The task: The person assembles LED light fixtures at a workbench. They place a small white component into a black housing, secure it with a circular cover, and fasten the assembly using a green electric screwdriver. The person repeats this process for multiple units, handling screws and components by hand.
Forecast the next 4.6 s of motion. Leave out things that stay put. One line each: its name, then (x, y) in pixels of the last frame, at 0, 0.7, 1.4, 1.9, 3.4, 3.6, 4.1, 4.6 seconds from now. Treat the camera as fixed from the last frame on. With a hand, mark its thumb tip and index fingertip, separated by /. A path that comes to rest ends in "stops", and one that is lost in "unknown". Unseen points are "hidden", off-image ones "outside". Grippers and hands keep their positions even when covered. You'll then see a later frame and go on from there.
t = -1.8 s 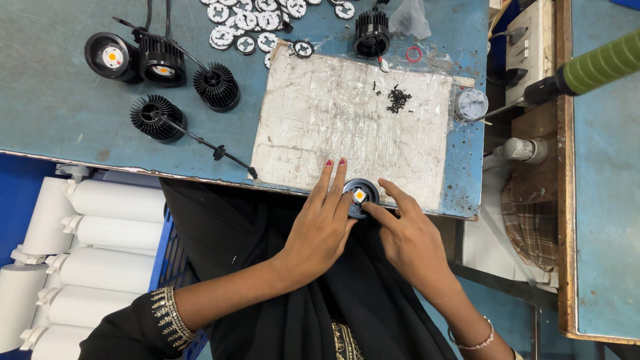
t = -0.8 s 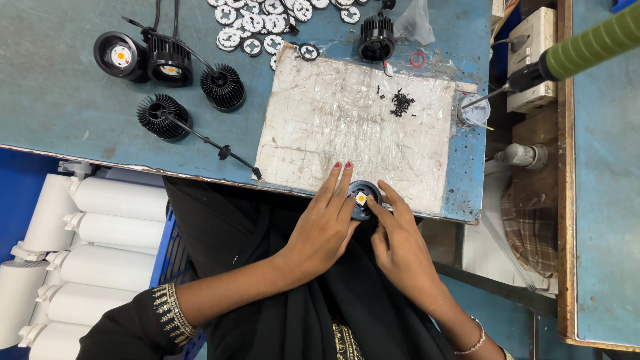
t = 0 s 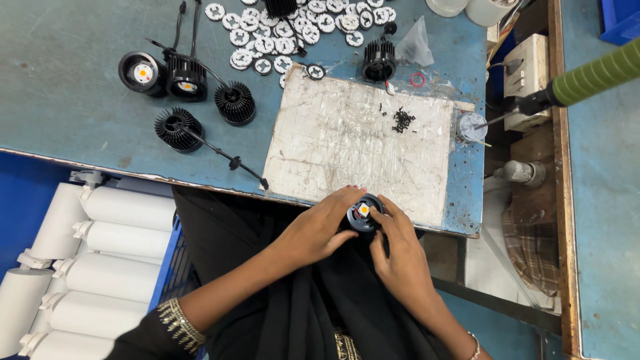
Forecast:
white circular cover: (315, 71) (315, 70) (383, 176) (385, 179) (360, 208) (360, 206) (363, 203) (368, 201)
left hand: (355, 238)/(359, 192) (357, 230)/(360, 177) (356, 227)/(358, 182) (356, 229)/(359, 182) (356, 229)/(355, 185) (357, 228)/(355, 188) (358, 228)/(355, 188) (352, 227)/(349, 202)
right hand: (376, 236)/(374, 209) (318, 82)/(320, 57) (395, 194)/(380, 166) (381, 198)/(398, 169) (359, 224)/(369, 198) (360, 223)/(369, 197) (364, 218)/(369, 203) (372, 210)/(373, 199)

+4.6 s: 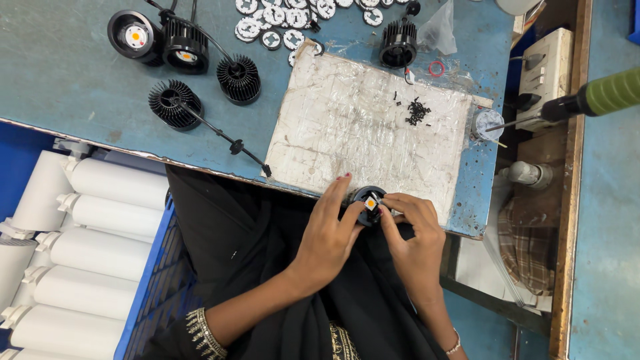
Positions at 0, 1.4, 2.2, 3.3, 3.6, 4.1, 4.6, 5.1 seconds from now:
white circular cover: (380, 201) (378, 199) (416, 175) stops
right hand: (383, 211)/(386, 199) (379, 212)/(384, 202) (404, 219)/(406, 210) (371, 230)/(381, 204) (369, 229)/(379, 203) (372, 229)/(379, 201) (374, 230)/(376, 202) (376, 228)/(382, 208)

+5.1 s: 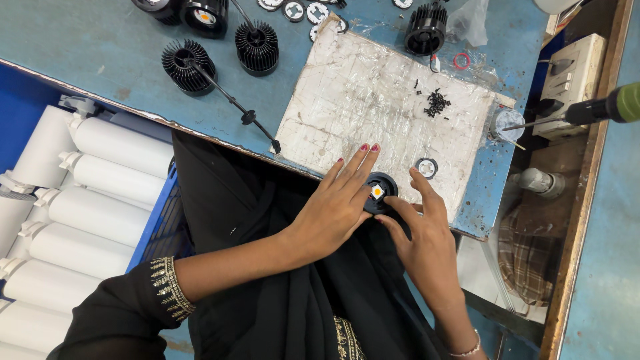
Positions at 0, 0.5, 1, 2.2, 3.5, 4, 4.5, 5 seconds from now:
white circular cover: (426, 168) (426, 168) (426, 168) (426, 168) (427, 174) (377, 195) stops
left hand: (370, 218)/(370, 187) (368, 221)/(374, 188) (370, 224)/(378, 194) (369, 224)/(376, 194) (371, 225)/(359, 169) (368, 222)/(364, 171) (369, 220)/(370, 185) (369, 221)/(372, 189)
right hand: (381, 220)/(389, 200) (385, 220)/(386, 202) (389, 222)/(386, 204) (394, 215)/(390, 197) (428, 190)/(436, 167) (372, 211)/(390, 186) (373, 208)/(388, 190) (376, 209)/(387, 192)

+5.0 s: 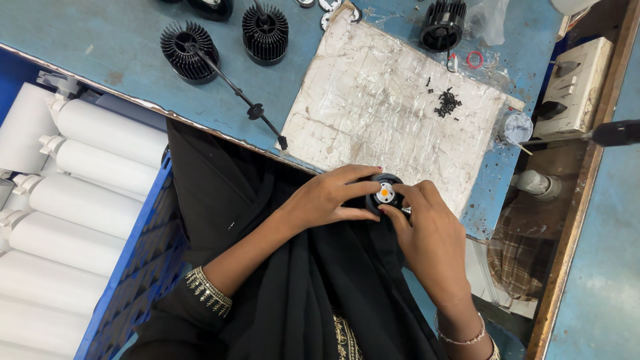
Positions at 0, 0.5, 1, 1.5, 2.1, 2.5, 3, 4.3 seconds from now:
left hand: (373, 219)/(378, 186) (372, 221)/(378, 190) (368, 221)/(375, 193) (367, 224)/(388, 195) (366, 224)/(379, 199) (368, 223)/(379, 200) (364, 223)/(386, 195) (359, 215)/(380, 194)
right hand: (383, 208)/(394, 190) (380, 207)/(395, 193) (381, 208)/(394, 199) (382, 209)/(395, 198) (377, 212)/(388, 194) (380, 210)/(391, 194) (378, 215)/(390, 196) (381, 228)/(393, 197)

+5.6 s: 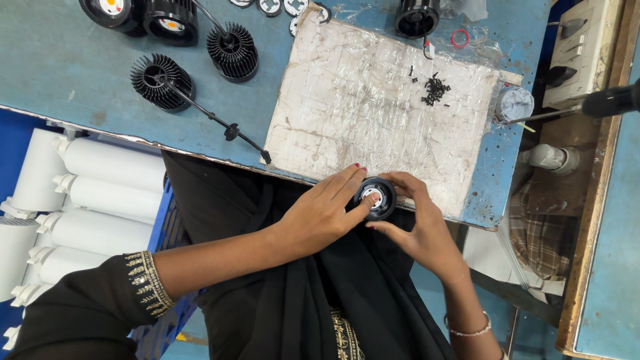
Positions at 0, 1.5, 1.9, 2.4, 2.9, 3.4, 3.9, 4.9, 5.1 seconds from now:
small black screw: hidden hidden hidden hidden hidden hidden (453, 94) (423, 161) (390, 193)
left hand: (354, 212)/(371, 190) (365, 218)/(371, 192) (361, 216)/(371, 192) (361, 217)/(370, 195) (361, 217)/(367, 194) (357, 213)/(367, 194) (365, 217)/(370, 189) (366, 213)/(370, 186) (367, 210)/(371, 184)
right hand: (368, 228)/(391, 174) (382, 224)/(380, 187) (383, 225)/(382, 190) (381, 226)/(380, 192) (383, 226)/(390, 181) (374, 225)/(385, 179) (460, 106)/(459, 93) (426, 164)/(428, 157) (398, 201)/(397, 188)

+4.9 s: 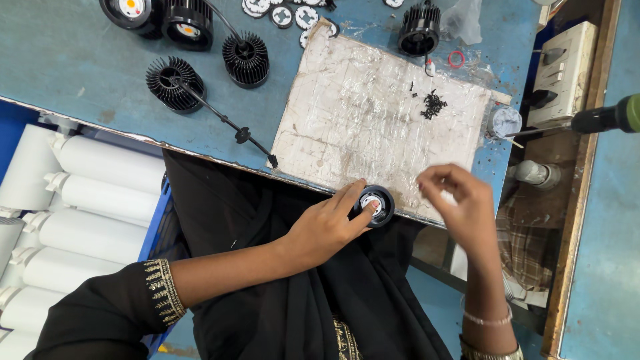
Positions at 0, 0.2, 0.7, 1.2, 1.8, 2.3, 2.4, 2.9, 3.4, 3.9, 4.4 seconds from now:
green electric screwdriver: (618, 116) (618, 116) (618, 116) (618, 116) (575, 218) (554, 263) (554, 260) (545, 259) (544, 245) (570, 220) outside
small black screw: (419, 181) (389, 210) (380, 210) hidden hidden hidden hidden hidden hidden hidden hidden
right hand: (422, 184)/(424, 177) (396, 217)/(396, 205) (383, 213)/(390, 209) (623, 146)/(631, 146) outside outside/(589, 238) outside/(587, 234) outside/(556, 239) outside/(526, 230) outside/(622, 197) outside

